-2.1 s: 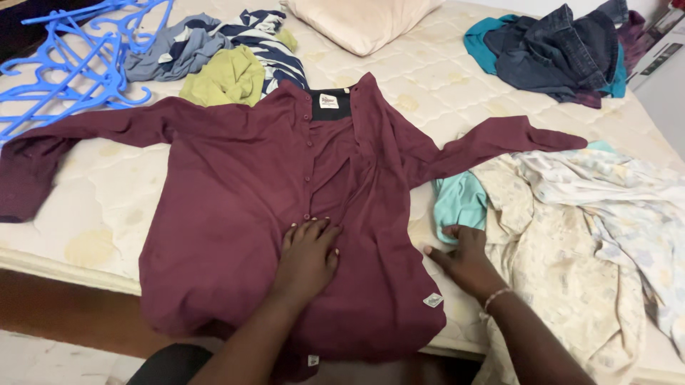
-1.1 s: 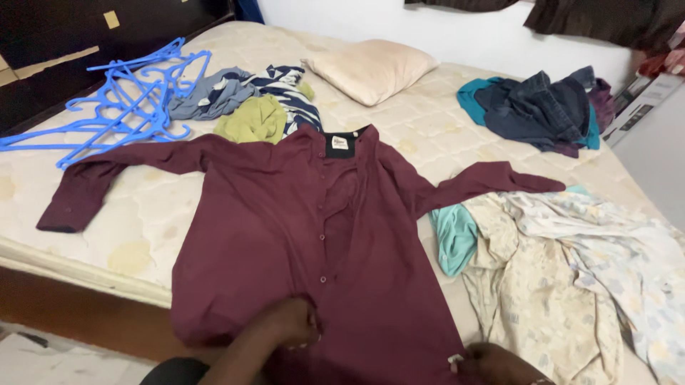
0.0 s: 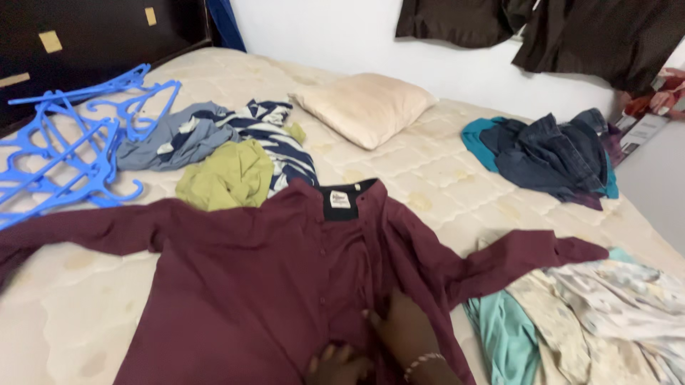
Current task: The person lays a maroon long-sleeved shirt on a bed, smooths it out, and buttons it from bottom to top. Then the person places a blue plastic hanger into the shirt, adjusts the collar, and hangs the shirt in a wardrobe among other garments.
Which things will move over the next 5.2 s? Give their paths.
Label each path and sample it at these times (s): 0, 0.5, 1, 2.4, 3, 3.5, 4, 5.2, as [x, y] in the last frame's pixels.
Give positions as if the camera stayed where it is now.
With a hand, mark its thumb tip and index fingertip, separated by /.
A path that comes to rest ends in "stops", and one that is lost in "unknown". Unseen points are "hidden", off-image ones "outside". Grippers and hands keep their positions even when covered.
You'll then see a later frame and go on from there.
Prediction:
maroon long-sleeved shirt: [316, 315] [314, 292] [311, 297] [305, 306] [307, 325] [310, 343] [331, 377] outside
left hand: [368, 384]/[366, 370] [349, 374]/[348, 364] [339, 380]/[336, 372] [351, 382]/[346, 373] outside outside outside outside
right hand: [369, 313]/[387, 299] [377, 270]/[388, 264] [358, 222]/[364, 217] [309, 310]/[328, 276] outside/[486, 380] outside outside outside

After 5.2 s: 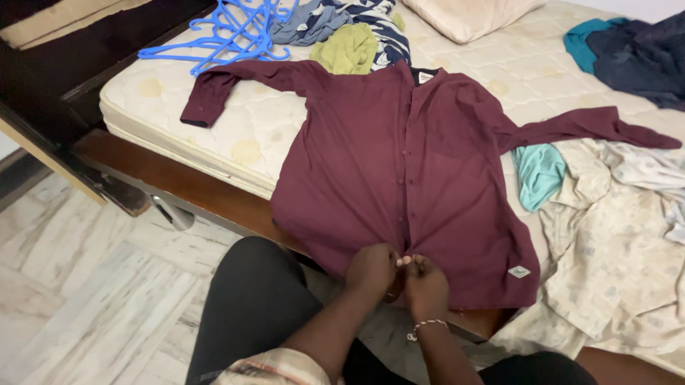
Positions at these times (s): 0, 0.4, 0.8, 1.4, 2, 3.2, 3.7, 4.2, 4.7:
left hand: [398, 256]/[394, 260] [397, 255]/[394, 256] [407, 256]/[398, 259] [395, 257]/[395, 257] [394, 269]/[387, 269] [390, 231]/[385, 228] [401, 230]/[395, 229] stops
right hand: [408, 256]/[412, 257] [409, 259]/[411, 257] [407, 260]/[411, 260] [407, 258]/[408, 262] [414, 271]/[415, 277] [402, 236]/[412, 235] [410, 233]/[418, 231] [411, 235]/[408, 231] [407, 238]/[406, 232]

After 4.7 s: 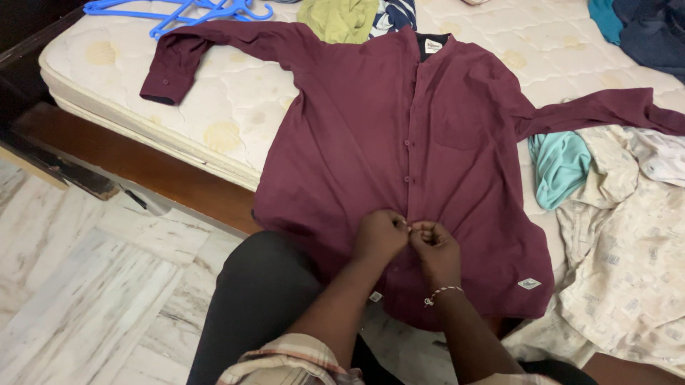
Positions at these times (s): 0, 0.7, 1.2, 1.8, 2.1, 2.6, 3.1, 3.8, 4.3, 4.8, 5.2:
left hand: [406, 221]/[401, 219] [401, 221]/[400, 220] [404, 219]/[401, 221] [404, 220]/[402, 221] [401, 216]/[397, 217] [413, 194]/[405, 195] [403, 177]/[406, 178] [411, 173]/[405, 172] stops
right hand: [413, 234]/[412, 227] [415, 230]/[411, 229] [415, 227]/[413, 226] [419, 225]/[413, 226] [416, 227]/[411, 229] [413, 232]/[409, 240] [441, 208]/[440, 211] [426, 187]/[427, 190] [425, 182]/[422, 185] [430, 180]/[426, 182] [419, 182]/[417, 182]

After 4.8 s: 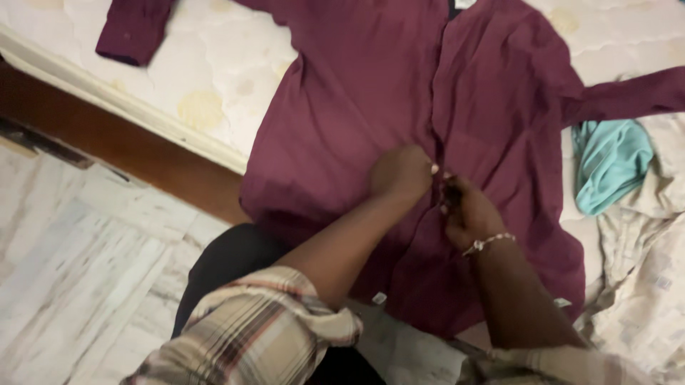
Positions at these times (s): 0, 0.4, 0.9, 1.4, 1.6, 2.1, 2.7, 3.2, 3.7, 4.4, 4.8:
maroon long-sleeved shirt: [423, 148] [418, 146] [420, 147] [419, 144] [420, 144] [418, 134] [426, 151] [434, 154] [433, 151] [431, 156] [431, 159]
left hand: [427, 162]/[424, 167] [428, 166]/[421, 168] [426, 170]/[420, 173] [420, 166]/[421, 169] [423, 165]/[420, 165] [421, 152]/[417, 149] [428, 138]/[425, 130] [429, 128]/[428, 128] [437, 142]/[430, 133] [437, 130]/[429, 125] [441, 128]/[433, 127]
right hand: [449, 175]/[444, 177] [436, 175]/[433, 176] [440, 174]/[434, 178] [441, 174]/[435, 177] [439, 178]/[431, 176] [435, 124]/[437, 126] [433, 159]/[452, 152] [456, 154]/[454, 150] [443, 161]/[472, 137] [464, 159]/[482, 160] [474, 145]/[471, 151]

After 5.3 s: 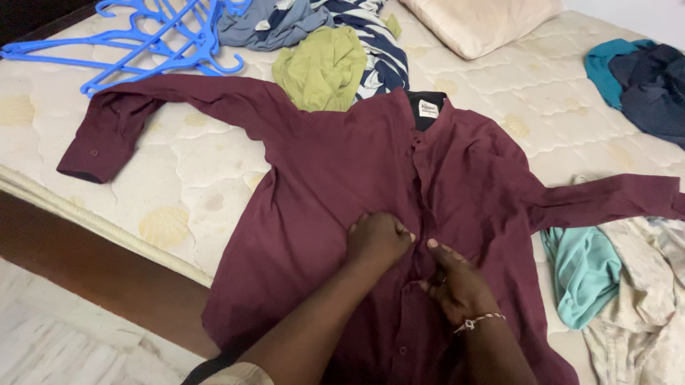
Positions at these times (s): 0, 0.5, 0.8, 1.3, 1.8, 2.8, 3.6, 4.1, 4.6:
maroon long-sleeved shirt: [398, 257] [400, 257] [399, 256] [398, 254] [397, 251] [395, 260] [382, 271] [385, 262] [388, 265]
left hand: [411, 236]/[402, 235] [410, 238]/[403, 240] [409, 240]/[404, 239] [408, 243]/[399, 245] [406, 244]/[396, 240] [276, 223]/[245, 215] [299, 221]/[272, 228] [377, 223]/[379, 215] [386, 212]/[381, 216]
right hand: [430, 244]/[426, 246] [421, 250]/[419, 245] [424, 252]/[416, 245] [411, 256]/[412, 247] [413, 249]/[409, 242] [503, 282]/[552, 274] [499, 269]/[517, 282] [390, 231]/[405, 231] [402, 223]/[413, 223]

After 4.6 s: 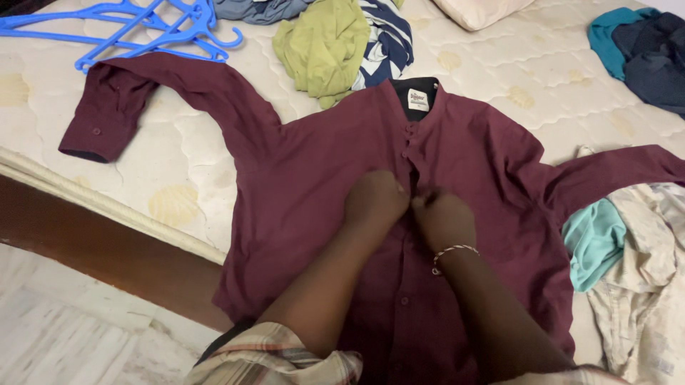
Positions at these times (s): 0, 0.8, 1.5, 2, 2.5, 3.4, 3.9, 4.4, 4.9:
left hand: [398, 188]/[392, 192] [406, 195]/[399, 201] [405, 199]/[399, 201] [406, 200]/[402, 200] [410, 206]/[405, 199] [400, 194]/[391, 181] [405, 207]/[393, 181] [379, 171]/[376, 167] [280, 177]/[242, 154]
right hand: [415, 198]/[425, 197] [414, 200]/[416, 200] [413, 207]/[407, 203] [419, 204]/[413, 204] [414, 205]/[413, 203] [413, 207]/[409, 208] [417, 203]/[411, 207] [415, 206]/[410, 206] [387, 208]/[407, 205]

